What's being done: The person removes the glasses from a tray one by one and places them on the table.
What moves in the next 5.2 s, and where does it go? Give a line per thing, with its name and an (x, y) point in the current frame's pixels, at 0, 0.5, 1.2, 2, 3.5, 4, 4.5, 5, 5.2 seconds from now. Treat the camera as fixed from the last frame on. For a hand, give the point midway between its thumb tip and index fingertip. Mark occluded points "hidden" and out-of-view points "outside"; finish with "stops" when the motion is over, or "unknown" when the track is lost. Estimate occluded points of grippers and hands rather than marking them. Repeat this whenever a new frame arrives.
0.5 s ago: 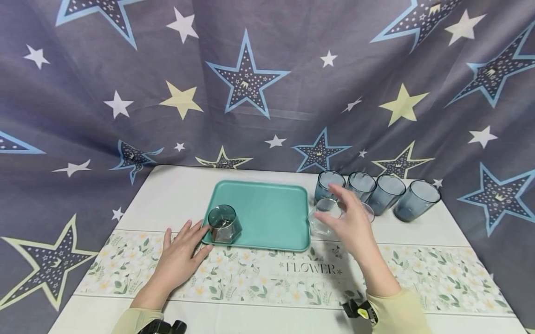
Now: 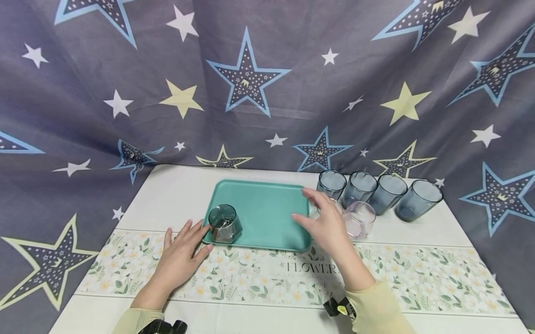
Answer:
right hand: (292, 202) (281, 205) (274, 207) (266, 213) (249, 213) (228, 212) (218, 214) stops

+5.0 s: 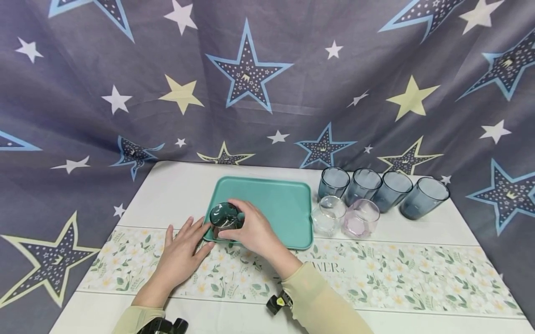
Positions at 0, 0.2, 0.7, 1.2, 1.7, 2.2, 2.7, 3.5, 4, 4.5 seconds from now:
short smoky gray glass: (227, 221) (229, 219) (240, 213) (263, 211) (275, 213) (274, 214) (273, 221) (288, 215) (308, 214) (314, 214)
right hand: (219, 214) (222, 213) (233, 208) (255, 207) (267, 209) (266, 209) (265, 216) (281, 212) (302, 211) (307, 212)

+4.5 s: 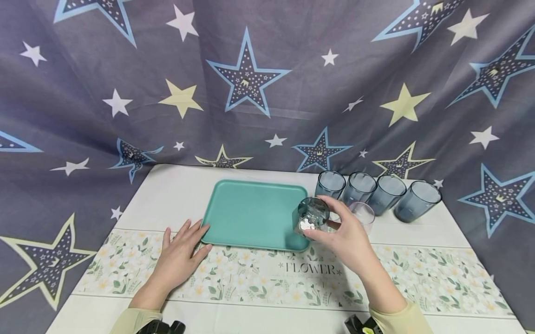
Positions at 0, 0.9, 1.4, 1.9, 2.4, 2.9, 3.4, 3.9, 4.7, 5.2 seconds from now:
short smoky gray glass: (311, 216) (302, 225) (314, 219) (338, 214) (369, 210) (399, 207) (405, 211) (399, 218) (390, 224) (390, 224)
right hand: (304, 214) (296, 221) (308, 216) (331, 209) (364, 204) (393, 199) (402, 203) (395, 210) (386, 217) (387, 218)

